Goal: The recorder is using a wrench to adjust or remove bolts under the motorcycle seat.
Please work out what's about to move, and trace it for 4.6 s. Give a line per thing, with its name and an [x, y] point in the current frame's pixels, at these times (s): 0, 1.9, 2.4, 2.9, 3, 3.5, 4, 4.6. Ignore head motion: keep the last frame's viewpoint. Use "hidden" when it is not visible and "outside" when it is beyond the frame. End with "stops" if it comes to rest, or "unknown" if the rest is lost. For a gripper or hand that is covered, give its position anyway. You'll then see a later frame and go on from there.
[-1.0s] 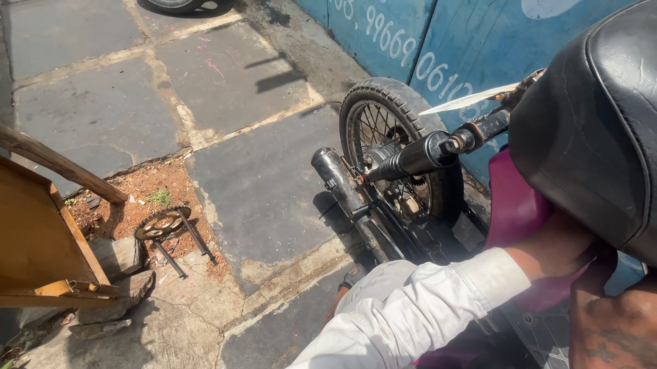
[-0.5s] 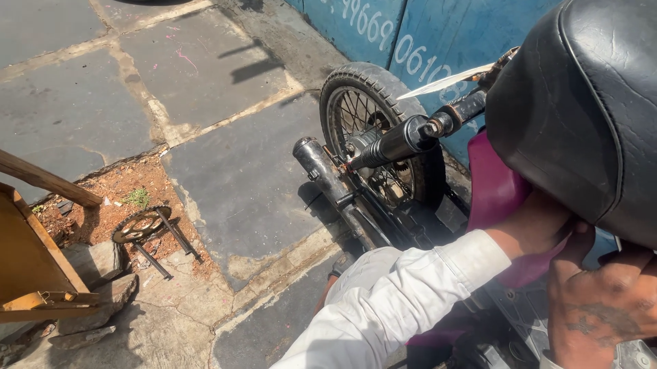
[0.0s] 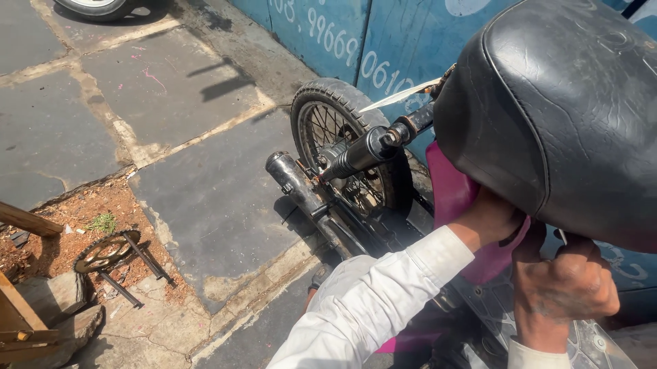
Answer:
small metal wrench: [563, 238] hidden hidden hidden [560, 225] hidden hidden [559, 244]

